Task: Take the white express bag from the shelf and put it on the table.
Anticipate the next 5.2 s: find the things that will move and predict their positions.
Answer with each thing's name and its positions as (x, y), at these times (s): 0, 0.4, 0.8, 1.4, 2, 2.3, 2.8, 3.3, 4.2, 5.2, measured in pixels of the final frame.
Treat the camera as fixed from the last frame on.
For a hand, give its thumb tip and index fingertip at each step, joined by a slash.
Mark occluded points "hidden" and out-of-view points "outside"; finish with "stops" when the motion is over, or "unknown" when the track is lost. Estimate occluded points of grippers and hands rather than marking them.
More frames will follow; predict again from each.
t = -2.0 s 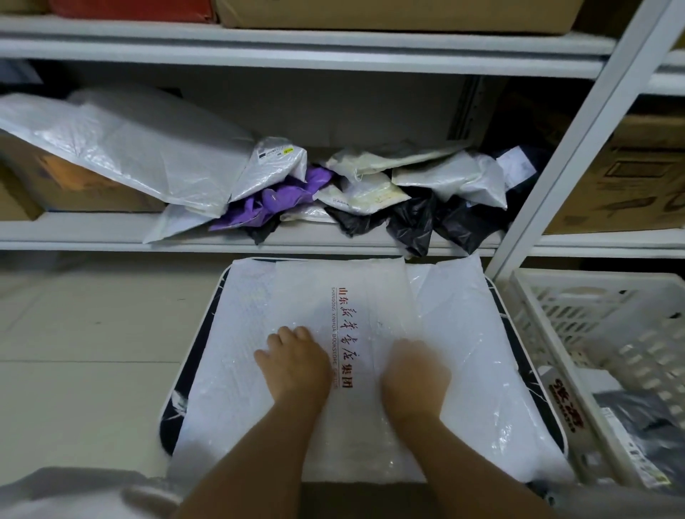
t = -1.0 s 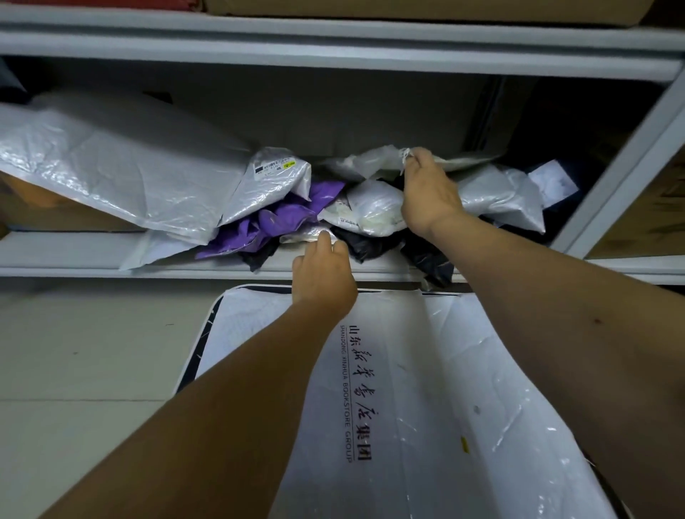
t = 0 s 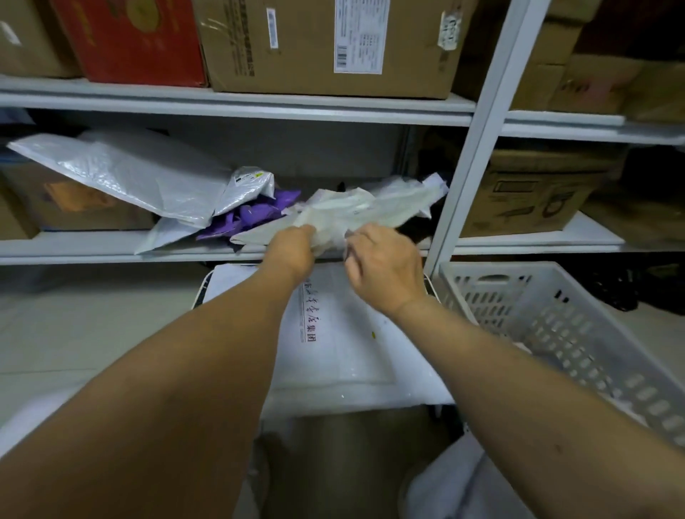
cream express bag with handwritten label: (342, 214) (315, 308) (304, 320) (305, 333) stops
left hand: (302, 250)/(311, 232) (249, 321)/(268, 309) (232, 319)/(235, 304) (301, 374)/(290, 349) (301, 330)/(282, 305) (305, 296)/(294, 280) (279, 291)/(250, 292) (281, 285)/(263, 278) (298, 341)/(277, 318) (226, 246)/(223, 237)
right hand: (353, 250)/(353, 248) (273, 384)/(278, 386) (265, 369)/(262, 370) (308, 375)/(316, 349) (315, 329)/(328, 299) (314, 289)/(318, 280) (325, 287)/(345, 286) (322, 279)/(336, 269) (320, 329)/(340, 307) (286, 226)/(283, 210)

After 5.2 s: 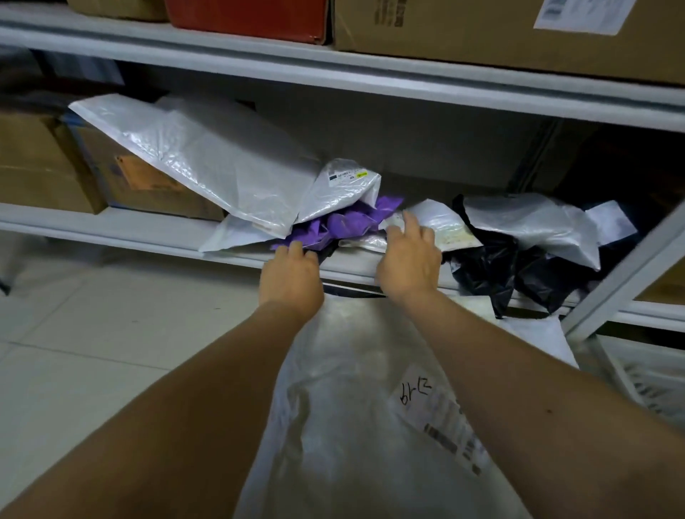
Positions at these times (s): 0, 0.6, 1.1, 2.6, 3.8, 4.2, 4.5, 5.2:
small white bubble mailer with yellow-marked label: (340, 187) (338, 187) (401, 163) (450, 403) (471, 418) stops
left hand: (309, 271)/(306, 257) (334, 251)/(337, 235) (353, 247)/(362, 209) (442, 429)/(409, 376) (460, 427)/(447, 400) (454, 396)/(447, 357) (452, 360)/(433, 348) (418, 349)/(375, 327)
right hand: (393, 255)/(391, 231) (376, 208)/(368, 190) (452, 183)/(439, 132) (496, 464)/(493, 467) (478, 445)/(481, 441) (458, 398)/(454, 366) (467, 363)/(471, 358) (460, 357)/(469, 342)

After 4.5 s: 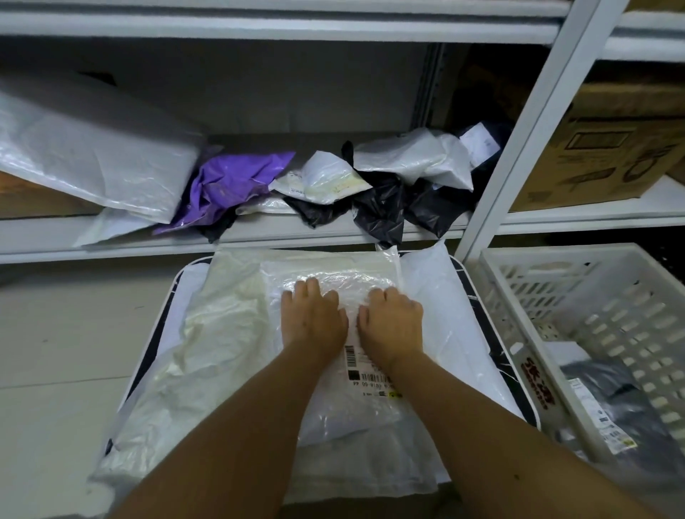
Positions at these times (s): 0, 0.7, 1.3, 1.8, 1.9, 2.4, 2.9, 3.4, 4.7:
cream express bag with handwritten label: (241, 358) (241, 358) (241, 358) (241, 358) (217, 366) (300, 360) (315, 362) (332, 364) (347, 335)
small white bubble mailer with yellow-marked label: (345, 337) (345, 337) (345, 337) (339, 363) (330, 361) (279, 365) (300, 358) (327, 361) (354, 354)
wide white plastic express bag: (452, 326) (452, 326) (452, 326) (452, 326) (452, 326) (452, 326) (452, 326) (452, 326) (480, 251)
left hand: (345, 299)/(331, 293) (318, 298)/(279, 287) (336, 352)/(325, 313) (303, 338)/(264, 334) (296, 331)/(255, 333) (219, 341)/(154, 361) (221, 351)/(184, 368) (217, 350)/(192, 368) (173, 312)/(150, 301)
right hand: (361, 299)/(368, 294) (361, 296)/(373, 281) (353, 348)/(367, 318) (411, 343)/(424, 346) (409, 332)/(418, 335) (347, 353)/(408, 356) (369, 354)/(408, 352) (409, 340)/(441, 357) (497, 301)/(497, 304)

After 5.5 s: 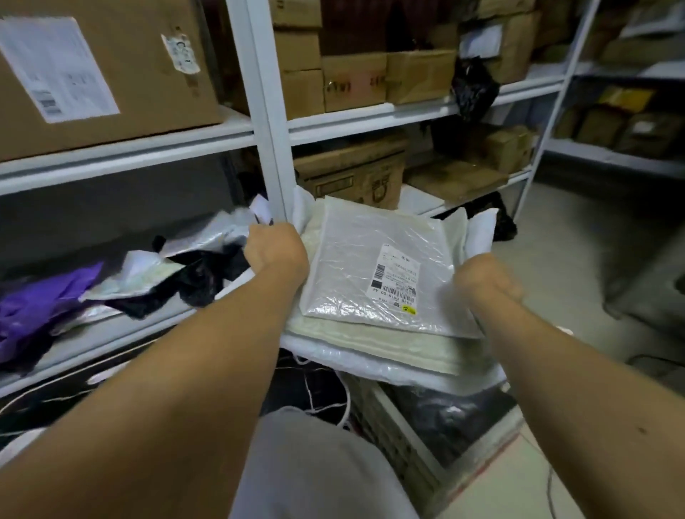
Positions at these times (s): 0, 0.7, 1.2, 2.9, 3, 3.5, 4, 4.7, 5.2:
cream express bag with handwritten label: (380, 305) (430, 300) (434, 313) (418, 323) (421, 318) (417, 319) (406, 303) stops
small white bubble mailer with yellow-marked label: (383, 270) (417, 306) (398, 346) (408, 355) (408, 353) (410, 357) (412, 329) stops
wide white plastic express bag: (476, 241) (512, 328) (497, 364) (502, 388) (508, 391) (506, 403) (383, 292) stops
left hand: (279, 248)/(277, 237) (394, 280)/(381, 267) (387, 323)/(366, 300) (387, 381)/(385, 337) (388, 378)/(384, 335) (393, 389)/(383, 343) (385, 351)/(382, 331) (192, 339)/(184, 345) outside
right hand: (472, 274)/(479, 273) (431, 350)/(437, 351) (424, 373)/(421, 362) (407, 364)/(424, 340) (416, 366)/(439, 347) (422, 379)/(451, 363) (398, 352)/(420, 361) (263, 320)/(267, 312) (39, 373)/(48, 364)

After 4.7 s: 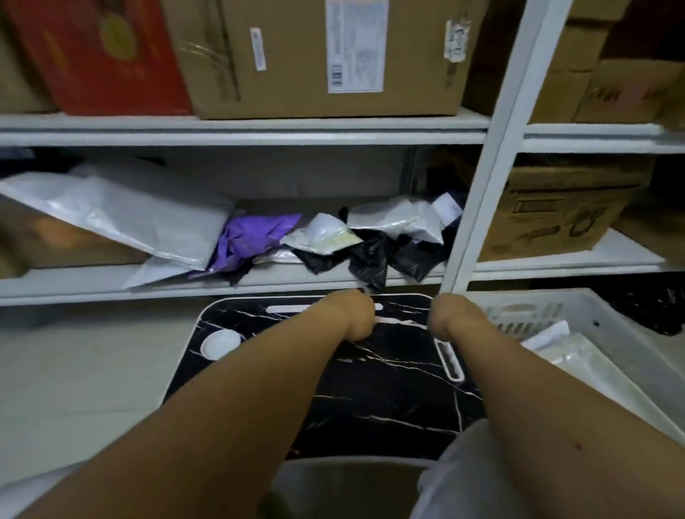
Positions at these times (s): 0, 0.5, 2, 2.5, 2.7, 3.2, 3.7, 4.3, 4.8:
large white bubble mailer: (134, 214) (113, 211) (155, 281) (300, 388) (303, 370) (326, 377) (333, 378) stops
left hand: (376, 315)/(362, 315) (166, 256)/(161, 262) (76, 265)/(89, 253) (191, 381)/(224, 353) (220, 381)/(243, 348) (240, 383)/(225, 362) (331, 413)/(319, 398) (333, 370)/(322, 354) (328, 336)/(320, 313)
right hand: (440, 322)/(440, 315) (249, 293)/(253, 287) (345, 238)/(335, 268) (430, 371)/(427, 363) (410, 419)/(409, 408) (365, 389)/(385, 375) (339, 413)/(355, 378) (335, 367)/(347, 339) (334, 328)/(342, 308)

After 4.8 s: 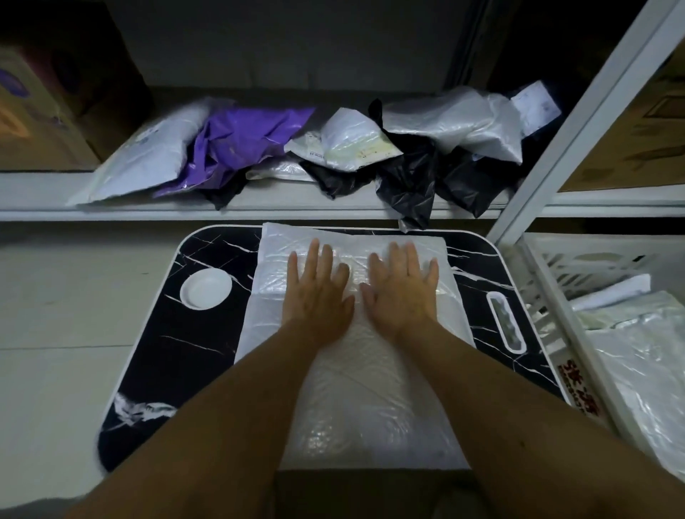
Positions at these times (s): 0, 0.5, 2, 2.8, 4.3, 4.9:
left hand: (356, 288)/(345, 255) (349, 277)/(323, 246) (347, 352)/(329, 310) (335, 345)/(302, 325) (347, 293)/(316, 263) (183, 222)/(170, 208)
right hand: (364, 278)/(374, 250) (359, 277)/(374, 251) (390, 353)/(404, 313) (379, 342)/(404, 326) (362, 294)/(382, 267) (291, 238)/(289, 227)

